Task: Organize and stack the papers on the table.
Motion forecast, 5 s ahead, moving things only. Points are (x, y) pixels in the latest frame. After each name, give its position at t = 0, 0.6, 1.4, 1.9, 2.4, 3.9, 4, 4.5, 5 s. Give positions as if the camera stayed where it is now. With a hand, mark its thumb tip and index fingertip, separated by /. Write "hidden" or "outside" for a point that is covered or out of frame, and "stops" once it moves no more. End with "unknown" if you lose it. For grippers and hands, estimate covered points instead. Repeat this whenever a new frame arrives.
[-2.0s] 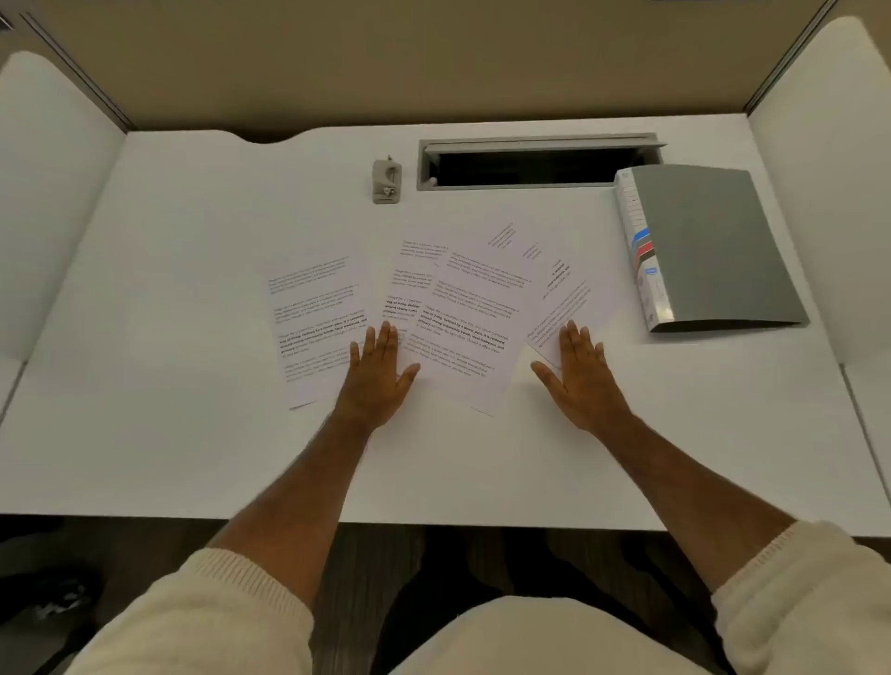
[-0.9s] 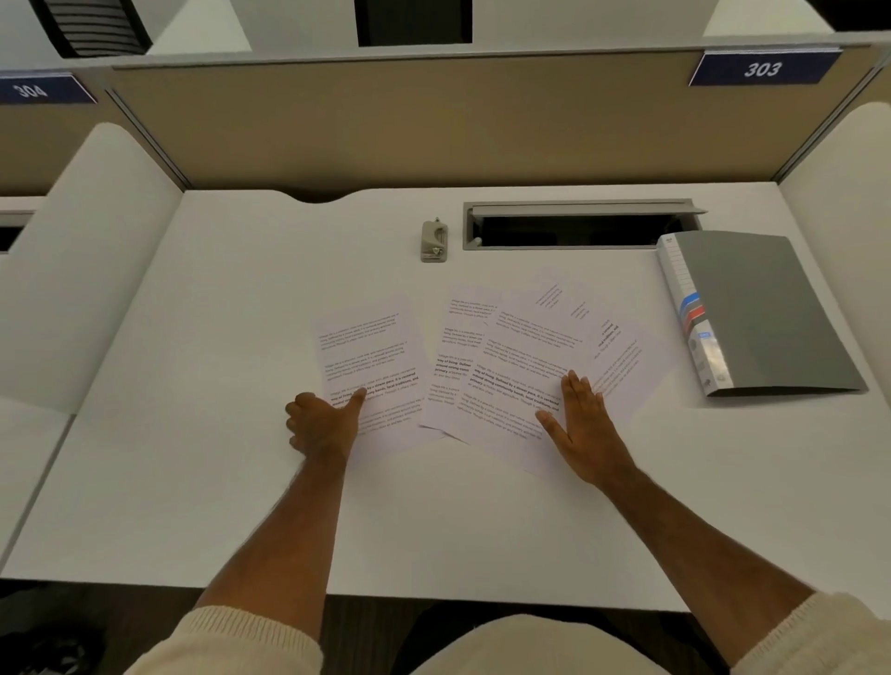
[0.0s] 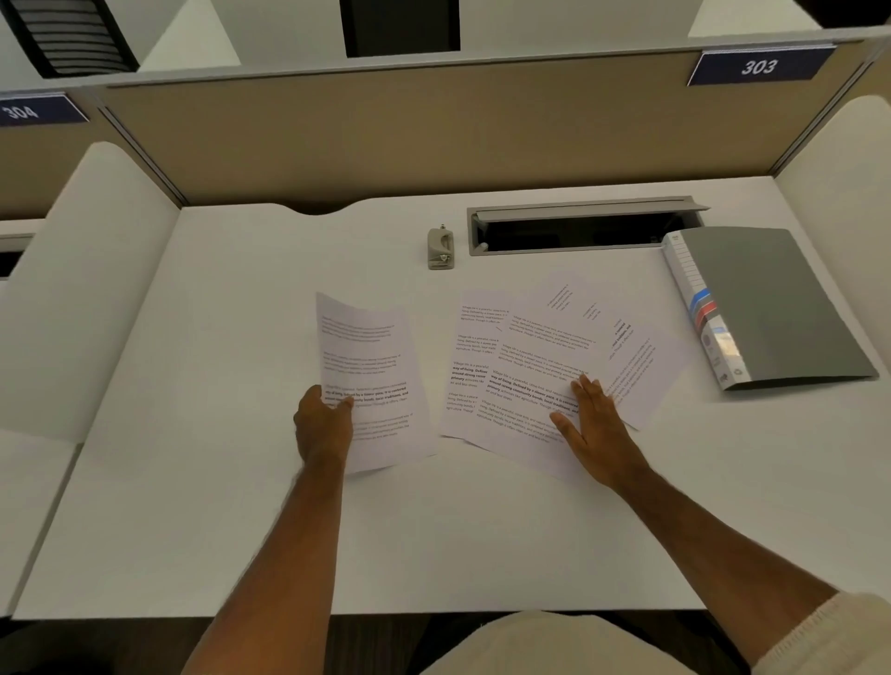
printed paper sheet: (373, 384) (442, 324) (584, 387) (615, 381) (618, 380) (613, 380) hidden hidden hidden
printed paper sheet: (533, 384) (533, 384) (533, 384) (533, 384) (530, 381) (535, 365) (533, 366) (516, 324) (527, 345)
left hand: (349, 400)/(336, 399) (427, 343)/(411, 330) (529, 383)/(523, 383) (521, 379)/(483, 367) (518, 384)/(489, 369) (490, 361)/(473, 349) (487, 365)/(471, 352) (479, 355)/(468, 329) (495, 356)/(489, 336)
right hand: (558, 417)/(577, 380) (561, 389)/(569, 365) (618, 384)/(625, 370) (650, 376)/(656, 364) (652, 376)/(657, 362) (601, 352)/(593, 333) (605, 344)/(593, 332) (573, 332)/(571, 324) (572, 348)/(575, 328)

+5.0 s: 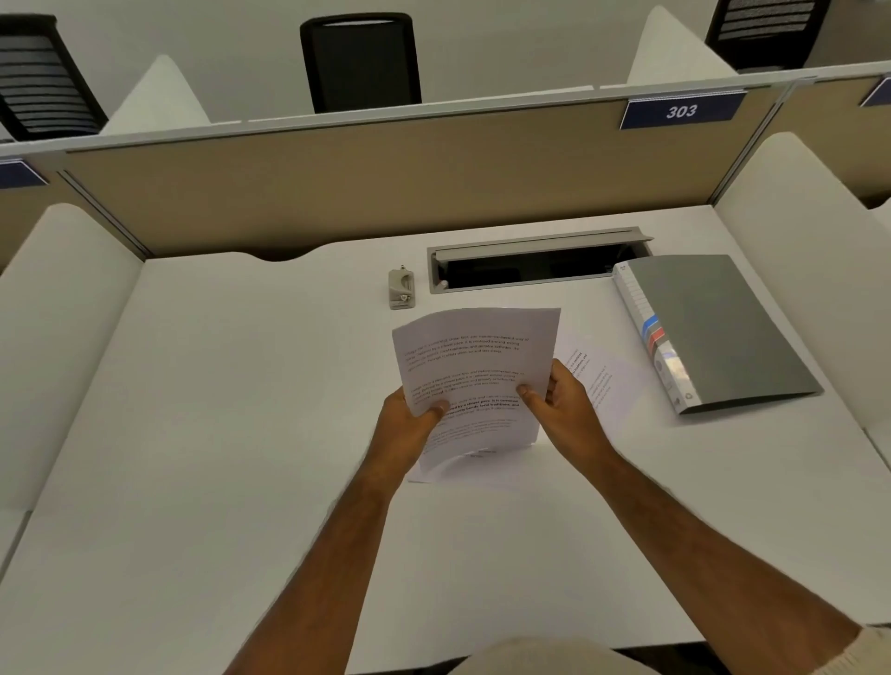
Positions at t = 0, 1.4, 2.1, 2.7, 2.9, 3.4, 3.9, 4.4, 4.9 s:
printed paper sheet: (475, 385) (539, 399) (539, 403) (532, 410) (540, 413) (553, 390) hidden hidden hidden
printed paper sheet: hidden (452, 406) (433, 410) (412, 374) (447, 385) (470, 386) (478, 378) (487, 387) (490, 384)
left hand: (445, 398)/(440, 378) (442, 400)/(407, 403) (402, 399)/(393, 401) (384, 373)/(368, 365) (413, 382)/(397, 370) (439, 393)/(412, 378) (442, 392)/(430, 375) (455, 393)/(450, 371) (462, 397)/(455, 374)
right hand: (520, 385)/(521, 365) (572, 392)/(578, 375) (567, 396)/(573, 380) (558, 405)/(566, 390) (546, 400)/(552, 384) (528, 385)/(530, 361) (532, 375)/(530, 364) (527, 389)/(527, 366) (524, 395)/(522, 372)

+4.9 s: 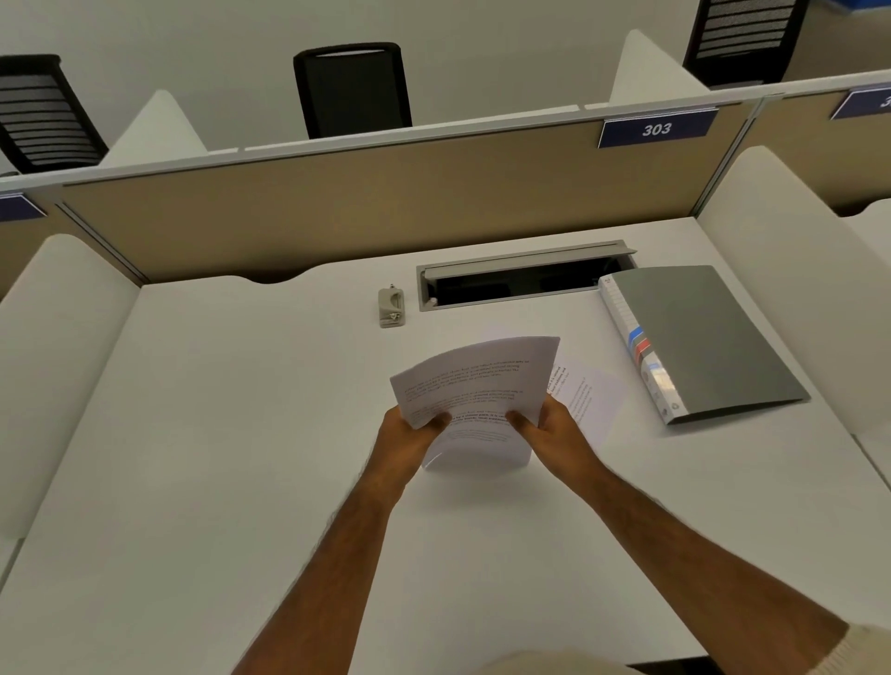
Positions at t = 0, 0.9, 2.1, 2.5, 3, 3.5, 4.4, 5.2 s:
printed paper sheet: (476, 399) (456, 431) (399, 443) (399, 455) hidden hidden hidden hidden
printed paper sheet: (574, 385) (574, 385) (494, 371) (426, 396) (413, 414) (439, 399) (457, 333) (462, 328)
left hand: (447, 412)/(440, 391) (432, 429)/(420, 413) (382, 446)/(367, 436) (391, 438)/(381, 427) (398, 428)/(393, 421) (417, 419)/(407, 401) (439, 366)/(433, 346) (445, 367)/(438, 352)
right hand: (508, 409)/(506, 386) (523, 425)/(521, 421) (526, 424)/(535, 413) (452, 455)/(463, 445) (434, 486)/(443, 463) (479, 399)/(498, 390) (490, 354)/(499, 338) (493, 363)/(502, 345)

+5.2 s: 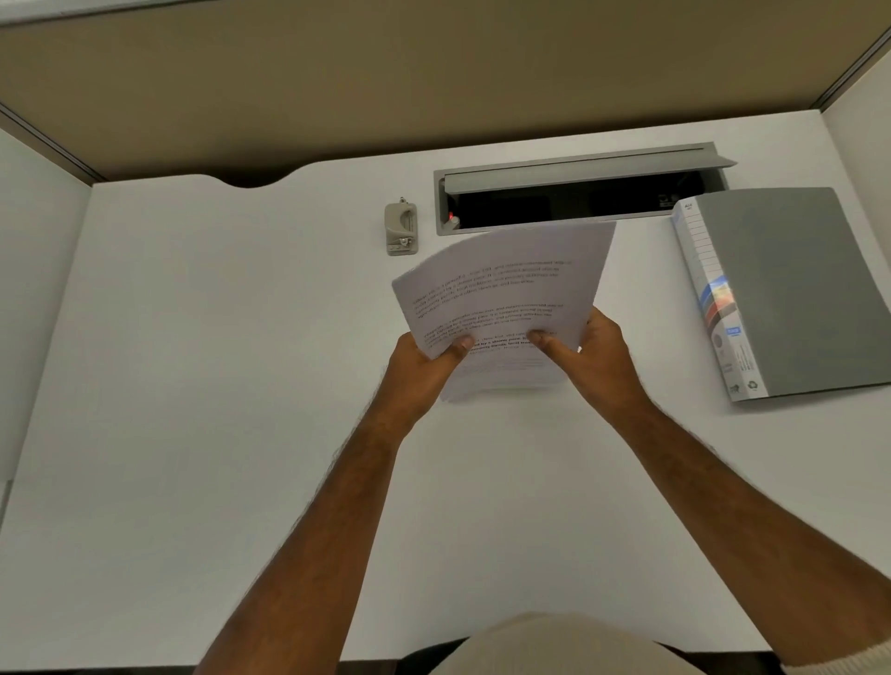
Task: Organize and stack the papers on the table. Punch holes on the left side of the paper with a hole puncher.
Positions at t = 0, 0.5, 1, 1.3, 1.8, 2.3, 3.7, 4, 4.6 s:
printed paper sheet: (505, 309) (508, 319) (518, 330) (518, 326) (515, 323) (517, 324) (524, 426) (522, 441) (509, 442)
small grey hole puncher: (401, 227) (401, 227) (401, 227) (401, 227) (402, 225) (397, 263) (420, 424) (429, 438) (435, 437)
left hand: (471, 334)/(462, 313) (455, 311)/(439, 297) (392, 252)/(378, 247) (389, 224)/(376, 215) (394, 221)/(388, 214) (386, 262)/(384, 251) (409, 430)/(403, 411) (422, 441)/(415, 426) (429, 438)/(421, 424)
right hand: (533, 331)/(546, 305) (535, 331)/(550, 304) (541, 339)/(555, 314) (541, 335)/(554, 313) (539, 334)/(552, 312) (539, 337)/(552, 315) (548, 436)/(558, 406) (548, 452)/(559, 423) (533, 451)/(545, 421)

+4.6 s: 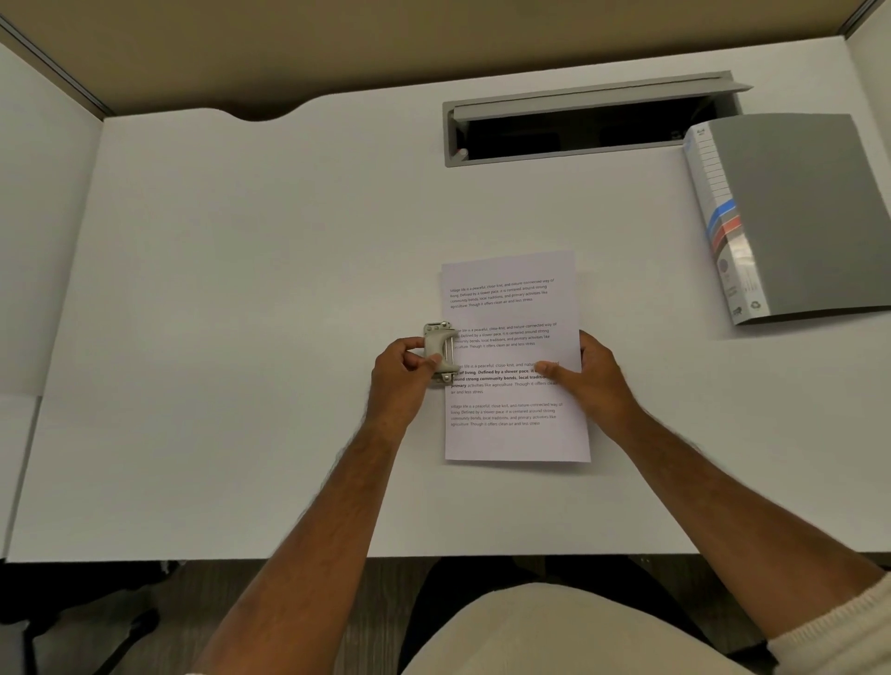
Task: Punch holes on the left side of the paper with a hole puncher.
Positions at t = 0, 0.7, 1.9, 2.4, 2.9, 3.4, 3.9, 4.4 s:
printed paper sheet: (514, 359) (507, 356) (506, 354) (507, 355) (506, 353) (506, 355) (519, 354) (538, 337)
left hand: (436, 355)/(428, 342) (428, 312)/(420, 314) (412, 318)/(426, 307) (412, 318)/(427, 310) (412, 318)/(427, 311) (418, 308)/(427, 315) (425, 316)/(420, 324) (431, 337)/(435, 352)
right hand: (536, 365)/(549, 340) (533, 361)/(547, 337) (531, 359)/(544, 338) (530, 360)/(544, 339) (529, 360)/(541, 338) (530, 362)/(540, 338) (545, 361)/(555, 337) (562, 343)/(573, 319)

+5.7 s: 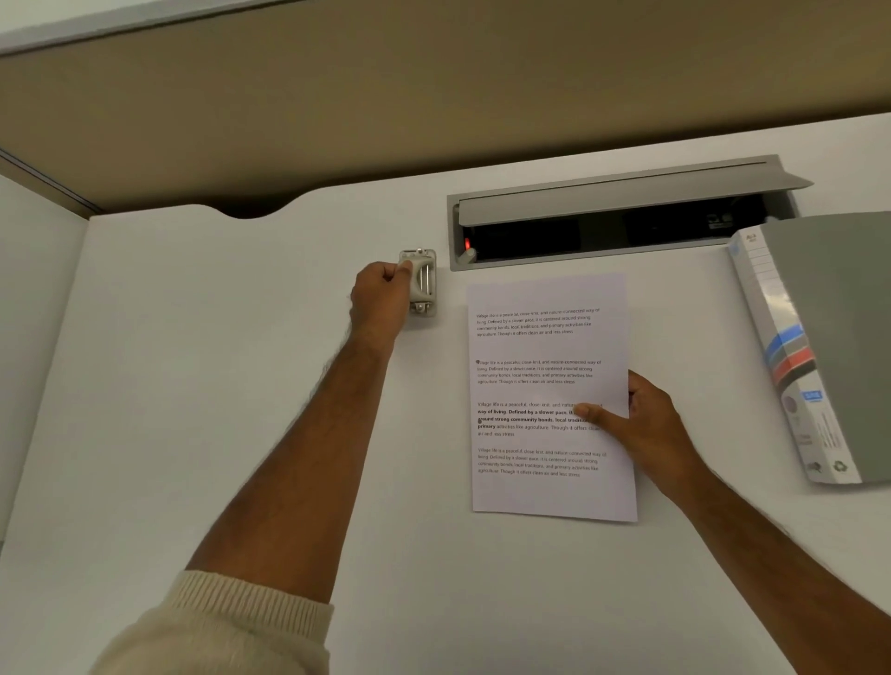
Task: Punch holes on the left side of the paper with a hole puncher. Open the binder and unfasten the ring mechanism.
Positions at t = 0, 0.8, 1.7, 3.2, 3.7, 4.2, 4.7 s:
printed paper sheet: (550, 398) (544, 391) (536, 456) (598, 569) (539, 540) (420, 536) (303, 525)
small grey hole puncher: (418, 283) (422, 254) stops
left hand: (405, 262)/(408, 283) (409, 229)/(401, 241) (485, 462)/(489, 439) (529, 577)/(544, 560) (477, 563)/(472, 531) (375, 540)/(359, 505) (260, 522)/(247, 495)
right hand: (578, 408)/(589, 378) (572, 404)/(581, 377) (575, 474)/(586, 434) (630, 582)/(636, 544) (574, 578)/(584, 528) (467, 564)/(486, 518) (366, 563)/(372, 518)

